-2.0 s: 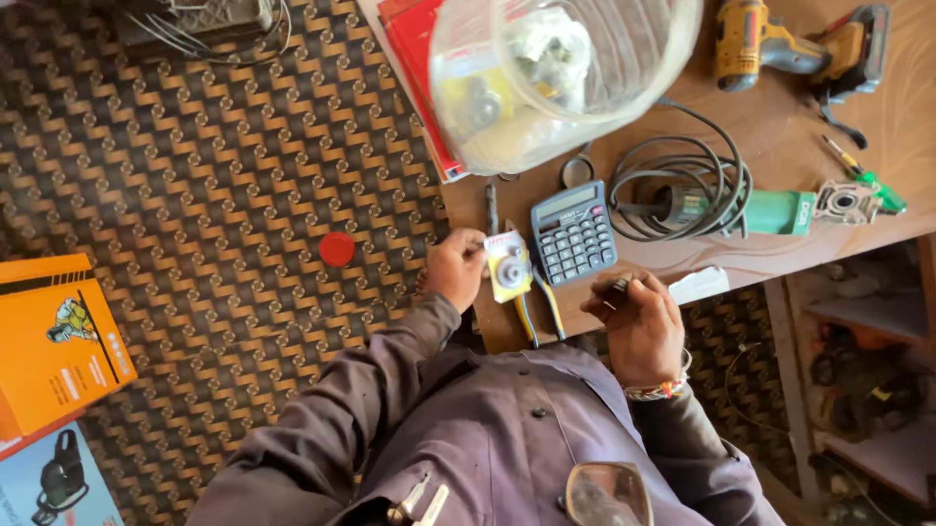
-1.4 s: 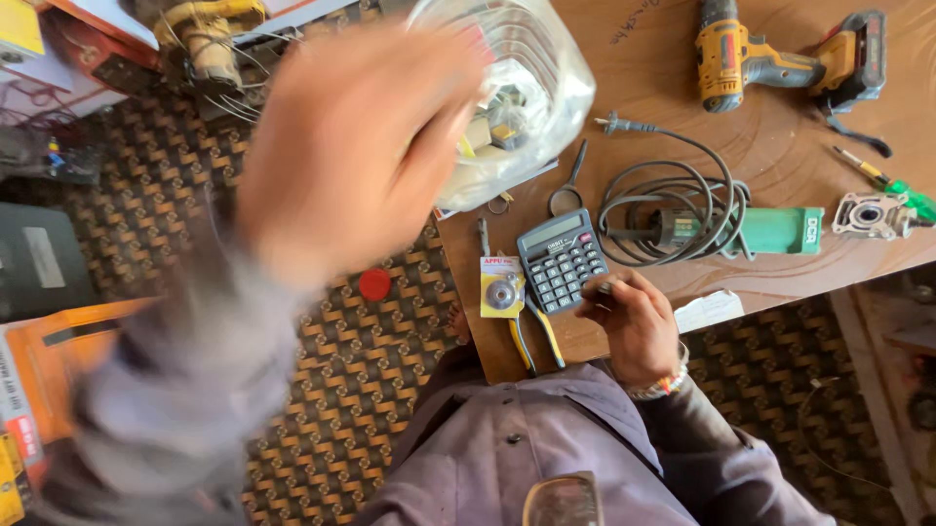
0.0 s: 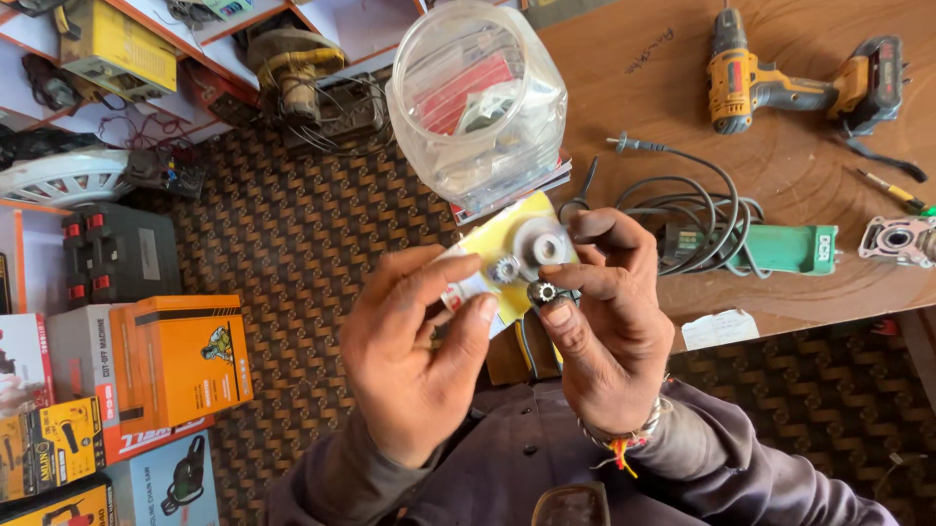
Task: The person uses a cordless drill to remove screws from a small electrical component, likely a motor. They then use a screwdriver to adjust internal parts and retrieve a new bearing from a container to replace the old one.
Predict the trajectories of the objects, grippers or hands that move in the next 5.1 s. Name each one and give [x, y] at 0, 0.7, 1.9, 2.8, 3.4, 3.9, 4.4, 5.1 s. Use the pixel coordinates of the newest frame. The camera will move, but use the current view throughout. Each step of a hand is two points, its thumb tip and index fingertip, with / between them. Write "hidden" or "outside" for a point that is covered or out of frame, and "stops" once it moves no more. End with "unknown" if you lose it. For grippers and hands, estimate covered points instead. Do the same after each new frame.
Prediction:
yellow APPU gear blister pack: [506, 263] [517, 265] [515, 259] [519, 262] [526, 256] [527, 261] [530, 262] [533, 270]
small dark metal pinion gear: [544, 292] [551, 271] [540, 269] [545, 270] [550, 270] [551, 275] [557, 276] [561, 286]
left hand: [485, 299]/[471, 258] [502, 318]/[481, 258] [535, 317]/[494, 247] [560, 317]/[515, 252] [558, 310]/[524, 256] [558, 317]/[517, 263] [569, 325]/[523, 266] [572, 337]/[533, 273]
right hand: [547, 308]/[548, 286] [562, 288]/[557, 264] [560, 275]/[548, 260] [564, 272]/[564, 264] [567, 269]/[564, 245] [566, 274]/[550, 231] [571, 275]/[546, 230] [577, 287]/[550, 242]

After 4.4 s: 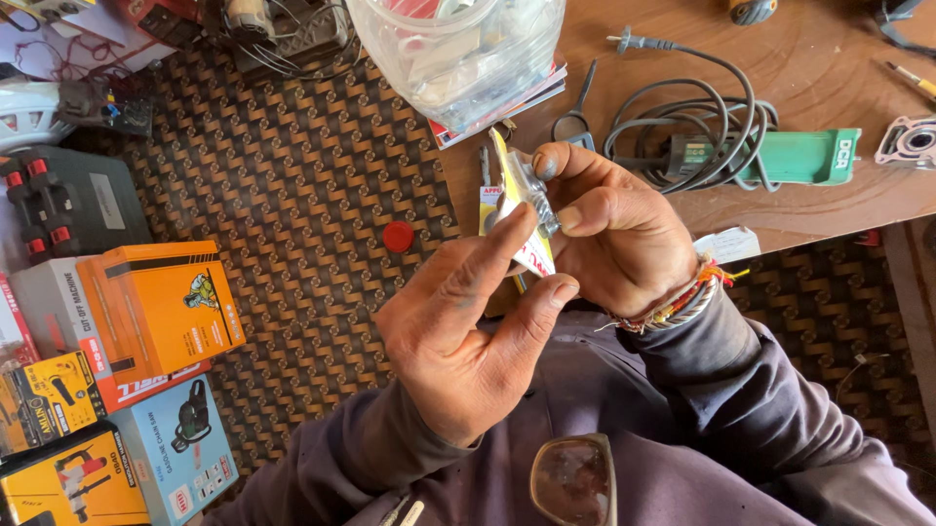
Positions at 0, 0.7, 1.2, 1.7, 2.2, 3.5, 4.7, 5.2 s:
yellow APPU gear blister pack: [493, 210] [493, 210] [493, 210] [493, 210] [493, 210] [493, 210] [501, 308] [492, 341]
yellow APPU gear blister pack: [521, 206] [525, 216] [538, 229] [539, 228] [536, 220] hidden hidden hidden
small dark metal pinion gear: [551, 221] [557, 234] hidden hidden hidden [627, 255] [555, 268] [553, 286]
left hand: [569, 282]/[516, 214] [573, 297]/[530, 225] [561, 323]/[518, 253] [546, 313]/[495, 239] [547, 301]/[497, 225] outside/[285, 8] [523, 325]/[514, 270] [528, 340]/[515, 288]
right hand: [567, 220]/[539, 165] [575, 234]/[543, 180] [583, 258]/[570, 210] [584, 259]/[567, 208] [580, 246]/[567, 200] [638, 261]/[634, 253] [565, 279]/[568, 263] [562, 295]/[566, 281]

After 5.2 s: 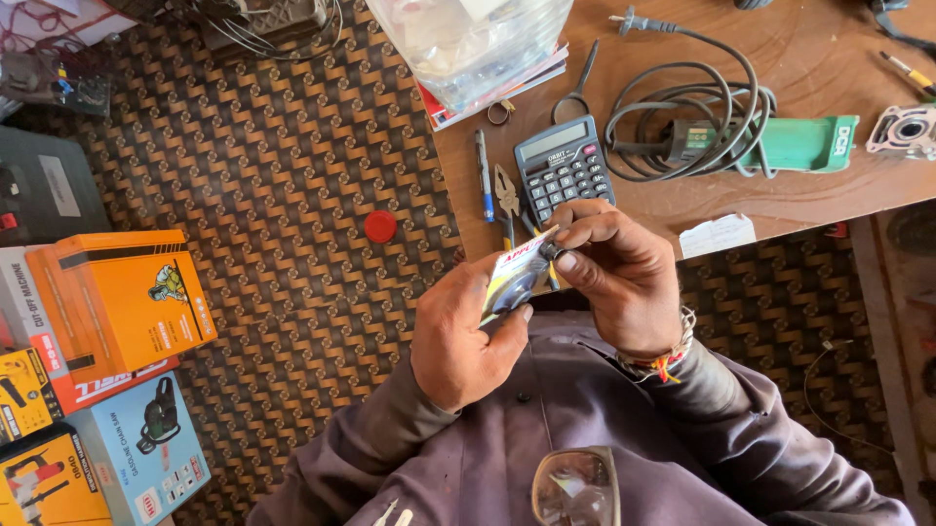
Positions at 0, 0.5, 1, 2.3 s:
yellow APPU gear blister pack: [515, 279] [521, 290] [525, 294] [532, 318]
left hand: [523, 305]/[513, 252] [529, 331]/[528, 261] [526, 334]/[528, 263] [449, 408]/[433, 382]
right hand: [559, 261]/[563, 246] [560, 259]/[562, 240] [565, 256]/[561, 237] [575, 325]/[573, 310]

